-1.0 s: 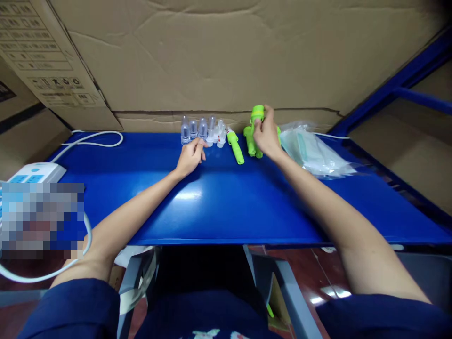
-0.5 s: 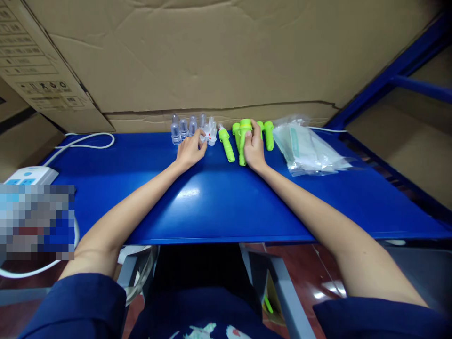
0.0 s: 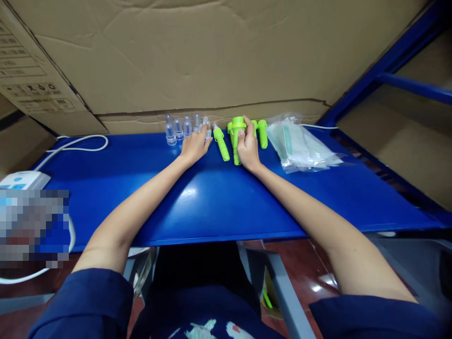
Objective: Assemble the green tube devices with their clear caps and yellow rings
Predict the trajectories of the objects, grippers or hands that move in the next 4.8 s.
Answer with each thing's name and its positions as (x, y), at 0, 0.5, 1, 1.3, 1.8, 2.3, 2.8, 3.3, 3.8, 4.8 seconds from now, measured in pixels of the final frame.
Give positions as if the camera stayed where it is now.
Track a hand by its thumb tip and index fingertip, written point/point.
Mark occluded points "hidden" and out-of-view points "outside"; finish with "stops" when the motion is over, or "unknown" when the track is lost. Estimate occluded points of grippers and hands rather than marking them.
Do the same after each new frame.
green tube with yellow ring: (238, 137) (238, 136) (233, 135) (230, 135) (224, 135) (210, 143) (212, 144) (212, 143) (212, 143) (208, 153)
small clear insert with white base: (208, 134) (201, 143) (192, 152) (192, 152) (176, 134) (182, 133) (186, 139) (186, 141) (187, 143) (188, 151)
left hand: (209, 139)/(208, 129) (201, 151)/(201, 144) (193, 159)/(194, 151) (194, 160)/(191, 154) (176, 128)/(170, 128) (180, 128)/(176, 134) (190, 136)/(181, 137) (192, 144)/(185, 138) (194, 147)/(187, 141) (201, 159)/(196, 148)

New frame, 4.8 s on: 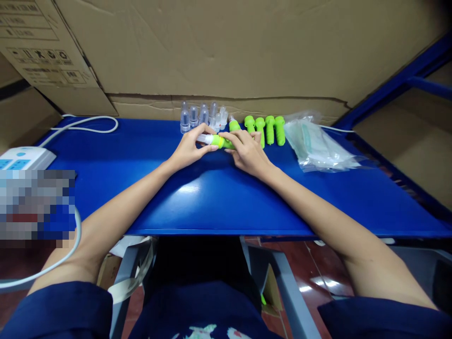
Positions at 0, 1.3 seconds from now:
green tube with yellow ring: (225, 143) (240, 131)
small clear insert with white base: (206, 139) (231, 111)
left hand: (221, 148)/(215, 137) (213, 132)/(200, 109)
right hand: (228, 148)/(218, 132) (239, 137)/(233, 114)

